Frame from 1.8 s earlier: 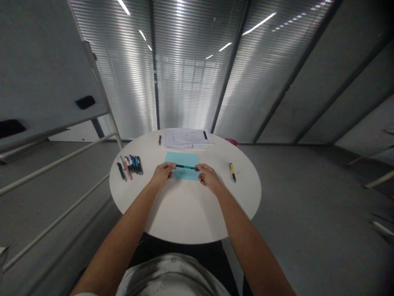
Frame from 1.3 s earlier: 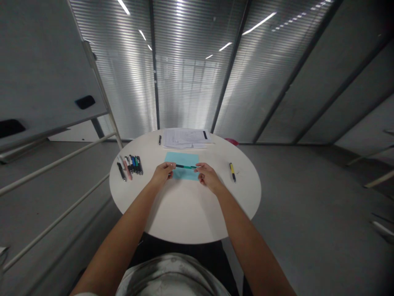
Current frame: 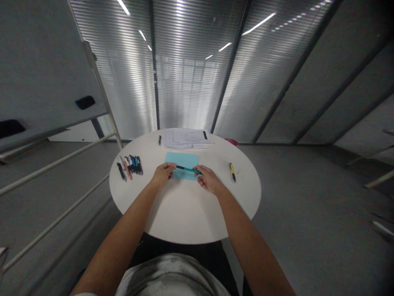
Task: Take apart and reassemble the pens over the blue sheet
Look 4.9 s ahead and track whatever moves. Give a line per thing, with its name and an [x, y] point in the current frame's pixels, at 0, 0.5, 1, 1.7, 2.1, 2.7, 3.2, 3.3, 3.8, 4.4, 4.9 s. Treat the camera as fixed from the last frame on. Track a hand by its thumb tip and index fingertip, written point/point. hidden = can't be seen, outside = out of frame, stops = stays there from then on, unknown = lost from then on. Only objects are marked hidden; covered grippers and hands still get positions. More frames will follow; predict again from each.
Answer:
green and black pen barrel: [188, 169] [188, 168] [188, 168] [188, 172] [188, 173] [193, 168] [193, 168] [193, 168] [192, 168] [195, 168] [198, 169]
small pen tip cone: hidden hidden hidden [173, 166] [172, 166] [166, 168] [168, 171] hidden hidden hidden [169, 172]
left hand: [177, 166]/[176, 168] [177, 166]/[175, 168] [176, 165]/[174, 168] [175, 164]/[173, 166] [174, 163]/[173, 165] [169, 169]/[170, 166] [170, 174]/[171, 169] [170, 172]/[170, 166] [176, 167]/[177, 163] [171, 160]/[170, 161] [166, 159]/[165, 160]
right hand: [198, 167]/[195, 169] [197, 168]/[196, 169] [196, 167]/[197, 169] [195, 172]/[195, 170] [197, 171]/[196, 169] [200, 168]/[200, 165] [199, 168]/[200, 166] [199, 168]/[200, 166] [200, 168]/[200, 165] [202, 168]/[203, 165] [205, 167]/[206, 165]

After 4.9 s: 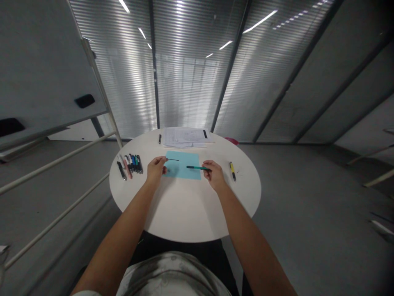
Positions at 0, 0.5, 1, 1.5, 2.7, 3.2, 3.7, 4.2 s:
green and black pen barrel: [198, 168] [199, 167] [201, 166] [201, 159] [196, 165] stops
thin pen ink refill: [172, 160] [177, 165] [178, 169] [179, 168] [188, 165] [188, 168] stops
left hand: [166, 157]/[165, 158] [175, 165]/[174, 165] [177, 170]/[178, 169] [176, 170]/[177, 169] [175, 165]/[175, 165] [176, 174]/[179, 172] [165, 166]/[168, 161] [161, 171]/[163, 167]
right hand: [205, 166]/[206, 163] [207, 163]/[206, 163] [212, 157]/[210, 159] [209, 161]/[209, 160] [199, 170]/[198, 170] [198, 172]/[198, 173] [204, 169]/[203, 169] [209, 171]/[208, 171]

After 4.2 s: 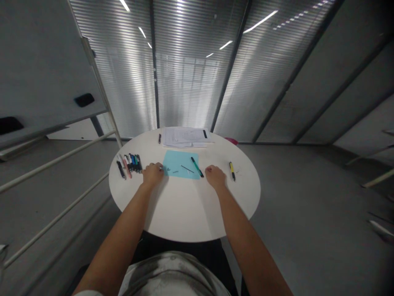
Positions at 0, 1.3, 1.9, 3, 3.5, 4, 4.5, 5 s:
green and black pen barrel: [197, 166] [197, 165] [197, 163] [197, 165] [196, 164] [196, 164] [197, 164] [189, 160]
small white pen plunger: [188, 173] [188, 173] hidden hidden hidden hidden [187, 174] [171, 165]
left hand: [161, 170]/[162, 167] [162, 170]/[163, 168] [189, 181]/[194, 175] [189, 181]/[190, 175] [187, 178]/[188, 178] [184, 178]/[189, 175] [188, 178]/[189, 178] [178, 164]/[177, 164]
right hand: [209, 171]/[207, 171] [200, 172]/[203, 171] [203, 169]/[204, 169] [202, 170]/[203, 171] [201, 170]/[202, 171] [202, 170]/[202, 171] [201, 170]/[202, 171] [196, 168]/[196, 167]

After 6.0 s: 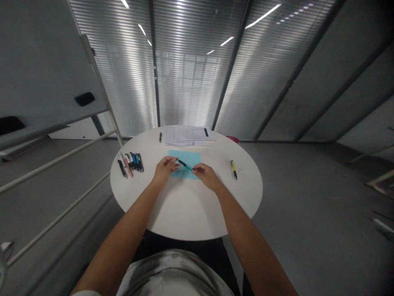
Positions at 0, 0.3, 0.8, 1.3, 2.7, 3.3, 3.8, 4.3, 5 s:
green and black pen barrel: [187, 166] [187, 168] [187, 168] [186, 167] [186, 167] [195, 160] [200, 159] [196, 169] [194, 170]
small white pen plunger: [175, 159] [174, 160] [175, 162] [175, 160] [174, 160] [166, 160] [162, 161] hidden hidden
left hand: [176, 160]/[175, 160] [174, 158]/[172, 159] [175, 159]/[173, 160] [176, 160]/[174, 161] [181, 164]/[176, 158] [171, 160]/[171, 159] [162, 160]/[164, 161] [158, 161]/[159, 161] [159, 161]/[160, 161]
right hand: [193, 171]/[193, 170] [193, 172]/[192, 171] [192, 172]/[192, 171] [192, 173]/[191, 171] [191, 173]/[191, 171] [198, 166]/[198, 165] [204, 166]/[203, 162] [198, 172]/[200, 172] [199, 172]/[201, 173]

